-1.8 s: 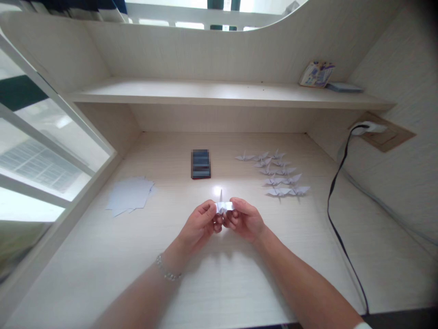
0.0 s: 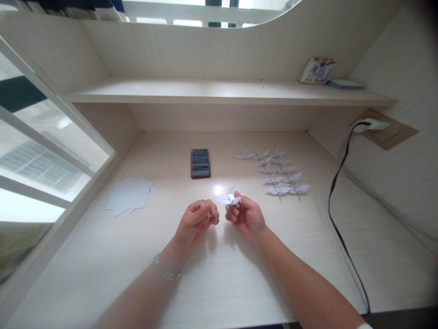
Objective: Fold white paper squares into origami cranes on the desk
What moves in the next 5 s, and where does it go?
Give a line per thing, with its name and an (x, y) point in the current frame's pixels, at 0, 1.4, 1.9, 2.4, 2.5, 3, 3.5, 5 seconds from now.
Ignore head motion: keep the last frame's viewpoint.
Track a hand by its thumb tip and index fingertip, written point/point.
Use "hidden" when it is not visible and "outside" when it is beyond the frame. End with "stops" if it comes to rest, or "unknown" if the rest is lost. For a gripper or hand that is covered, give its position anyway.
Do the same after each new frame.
white origami crane: (230, 198) (216, 193) (222, 194) (240, 178) (241, 173) (247, 163) stops
left hand: (209, 206)/(207, 219) (210, 199)/(208, 207) (218, 205)/(216, 211) (221, 210)/(219, 217) (221, 210)/(219, 217) (221, 210)/(219, 218) (221, 210)/(219, 218) (216, 208)/(215, 211)
right hand: (236, 194)/(239, 208) (232, 194)/(232, 204) (225, 202)/(225, 204) (242, 179)/(240, 182) (243, 174)/(241, 177) (249, 166)/(246, 165) (249, 166)/(247, 165) (239, 183)/(239, 185)

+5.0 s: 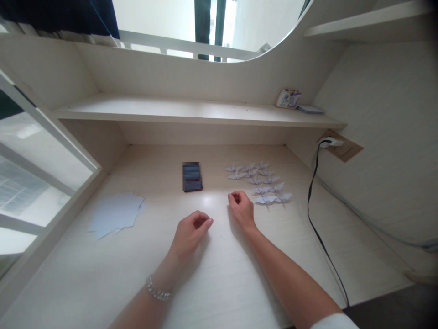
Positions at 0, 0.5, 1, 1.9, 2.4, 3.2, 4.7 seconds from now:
white paper square: (116, 212) (116, 212) (119, 213) (125, 208) (179, 204) (210, 217) (213, 218)
left hand: (212, 221)/(210, 224) (159, 210)/(159, 209) (118, 217)/(93, 221) (102, 215)/(100, 217) (166, 216)/(160, 217) (198, 220)/(195, 220) (203, 229)/(205, 228)
right hand: (232, 195)/(231, 196) (219, 206)/(217, 209) (211, 207)/(210, 210) (211, 208)/(210, 210) (207, 208)/(204, 208) (220, 208)/(222, 212) (227, 222)/(221, 223)

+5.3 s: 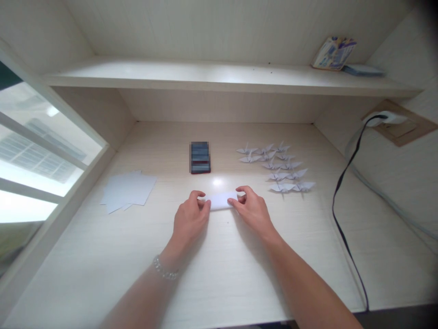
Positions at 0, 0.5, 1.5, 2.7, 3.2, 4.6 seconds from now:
right hand: (233, 200)/(236, 191) (235, 201)/(236, 197) (234, 199)/(232, 198) (235, 199)/(234, 198) (235, 199)/(234, 198) (229, 203)/(221, 205)

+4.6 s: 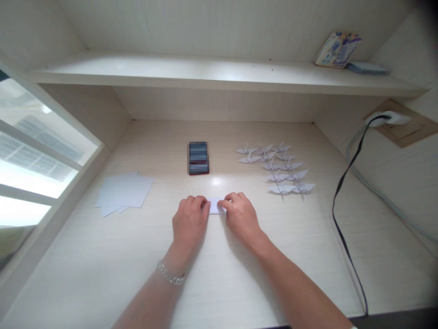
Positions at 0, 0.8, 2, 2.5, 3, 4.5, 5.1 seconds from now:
white paper square: (216, 207) (217, 207) (219, 207) (219, 211) (223, 213) (218, 225) (218, 229)
left hand: (208, 203)/(206, 205) (212, 208)/(209, 206) (216, 215)/(212, 204) (217, 218)/(212, 208) (216, 211)/(215, 212) (218, 215)/(220, 215) (216, 212)/(218, 214)
right hand: (228, 205)/(220, 207) (219, 226)/(219, 207) (223, 226)/(218, 216) (226, 224)/(220, 219) (233, 210)/(235, 193) (219, 208)/(221, 200) (219, 207)/(220, 201)

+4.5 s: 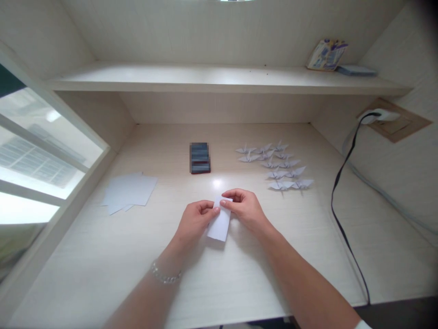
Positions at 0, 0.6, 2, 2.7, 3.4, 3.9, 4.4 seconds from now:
white paper square: (220, 220) (221, 223) (218, 216) (219, 208) (221, 205) (217, 203) (214, 199)
left hand: (220, 210)/(222, 210) (218, 206)/(220, 209) (215, 203)/(215, 205) (214, 204)/(217, 207) (217, 206)/(217, 210) (213, 203)/(213, 208) (210, 201)/(209, 205)
right hand: (221, 203)/(222, 197) (221, 203)/(221, 197) (222, 196)/(223, 201) (220, 201)/(222, 204) (222, 198)/(222, 201) (218, 202)/(223, 211) (216, 203)/(219, 210)

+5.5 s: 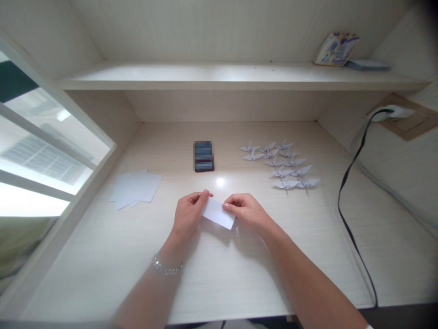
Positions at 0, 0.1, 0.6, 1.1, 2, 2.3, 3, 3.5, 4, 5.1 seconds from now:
white paper square: (218, 213) (219, 212) (216, 211) (216, 203) (224, 225) (223, 224) (229, 214) (219, 210) (219, 210) (214, 216)
left hand: (211, 195)/(213, 198) (215, 200)/(215, 201) (212, 198)/(211, 200) (207, 193)/(207, 195) (222, 210)/(223, 215) (222, 210)/(224, 215) (223, 207)/(224, 205) (217, 201)/(217, 199) (218, 203)/(218, 202) (218, 203)/(218, 206)
right hand: (226, 207)/(224, 211) (226, 207)/(225, 211) (233, 209)/(230, 212) (231, 195)/(230, 198) (227, 202)/(226, 207) (227, 201)/(227, 206) (233, 191)/(230, 197) (231, 199)/(228, 197) (230, 201)/(228, 196) (227, 203)/(227, 205)

